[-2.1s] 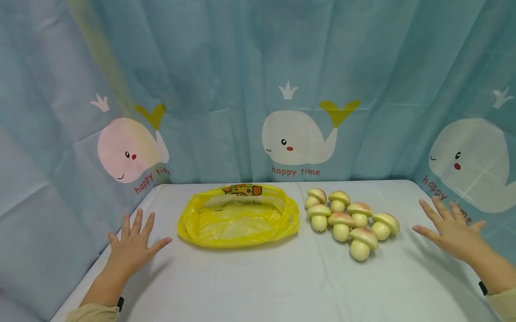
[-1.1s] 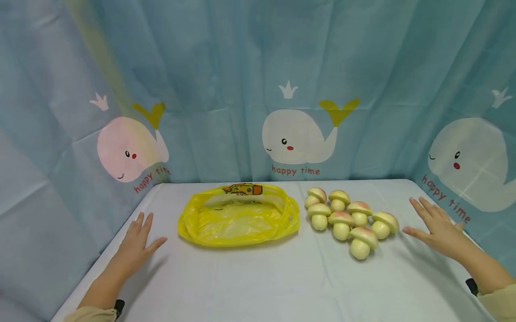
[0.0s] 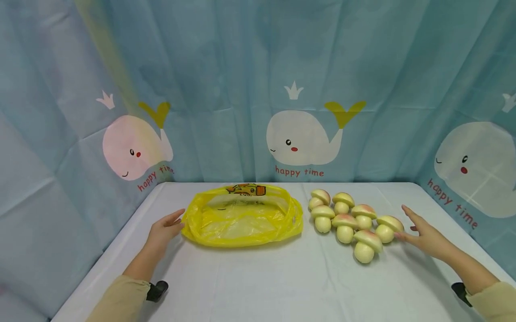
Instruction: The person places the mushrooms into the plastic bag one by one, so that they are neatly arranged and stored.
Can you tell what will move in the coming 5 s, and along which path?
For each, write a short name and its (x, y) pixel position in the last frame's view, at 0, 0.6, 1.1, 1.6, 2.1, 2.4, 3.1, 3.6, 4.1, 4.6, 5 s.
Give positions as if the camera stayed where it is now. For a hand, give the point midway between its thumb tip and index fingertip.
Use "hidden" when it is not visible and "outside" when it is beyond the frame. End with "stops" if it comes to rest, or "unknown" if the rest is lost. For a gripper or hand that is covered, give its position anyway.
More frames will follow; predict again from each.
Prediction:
cream toy mushroom: (388, 228) (388, 228) (387, 229) (389, 229) (396, 222) (395, 217) (383, 205) (373, 199) (354, 191) (338, 190) (326, 187)
left hand: (175, 219) (182, 217) (183, 220) (186, 216) stops
right hand: (398, 221) (389, 221) (387, 220) (388, 222) (396, 215) (395, 210) (380, 200) (367, 197) (349, 190) (333, 189) (321, 186)

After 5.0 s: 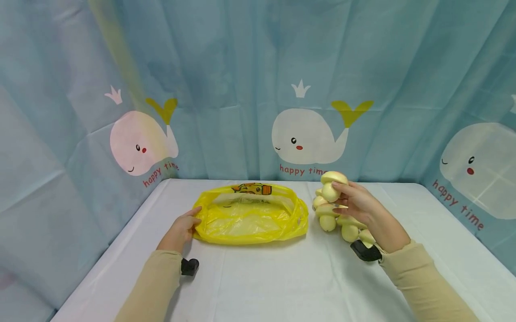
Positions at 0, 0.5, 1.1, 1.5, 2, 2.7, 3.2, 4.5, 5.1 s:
cream toy mushroom: (333, 185) (322, 184) (305, 188) (290, 189) (270, 193) (250, 193) (236, 202) (225, 203) (227, 204)
right hand: (328, 184) (316, 185) (298, 188) (285, 188) (264, 194) (244, 194) (231, 203) (221, 207) (225, 209)

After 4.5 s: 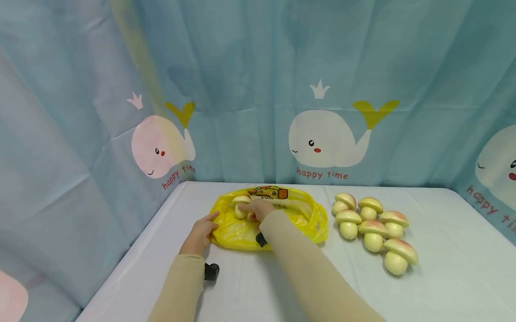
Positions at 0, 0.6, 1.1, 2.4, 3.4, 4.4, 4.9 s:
right hand: (237, 210) (241, 213) (245, 210) (289, 199) (348, 202) (392, 225) (395, 246)

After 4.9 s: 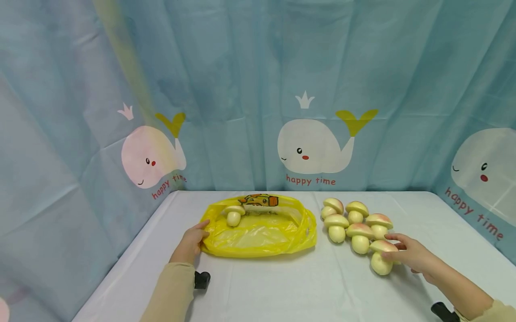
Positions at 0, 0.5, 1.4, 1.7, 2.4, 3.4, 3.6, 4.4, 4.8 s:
cream toy mushroom with pink-tinged cap: (384, 257) (385, 250) (360, 222) (348, 219) (325, 211) (297, 206) (290, 208) (271, 211) (265, 213)
right hand: (381, 247) (383, 242) (359, 216) (346, 213) (322, 208) (293, 202) (286, 204) (267, 210) (261, 215)

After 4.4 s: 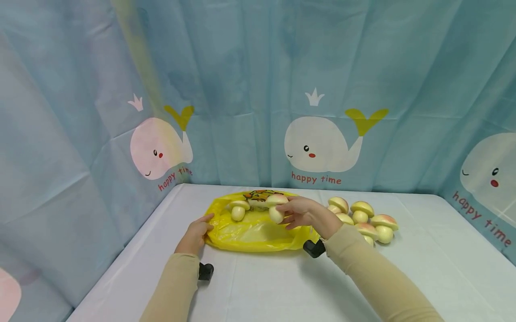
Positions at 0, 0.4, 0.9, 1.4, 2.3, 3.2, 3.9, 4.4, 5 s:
cream toy mushroom with pink-tinged cap: (277, 207) (270, 209) (265, 209) stops
right hand: (272, 206) (265, 211) (261, 212) (259, 211) (259, 211) (270, 208) (295, 204) (322, 206) (339, 208)

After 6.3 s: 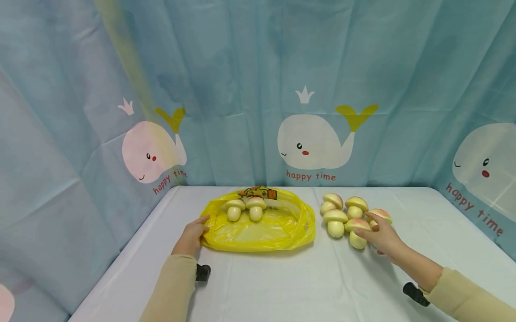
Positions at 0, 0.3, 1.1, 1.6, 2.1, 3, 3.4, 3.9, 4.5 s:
cream toy mushroom with pink-tinged cap: (358, 233) (357, 232) (357, 233) (363, 231) (364, 224) (347, 217) (335, 213) (318, 208) (300, 205)
right hand: (358, 222) (356, 225) (355, 228) (362, 225) (363, 219) (347, 212) (334, 208) (313, 208) (295, 208)

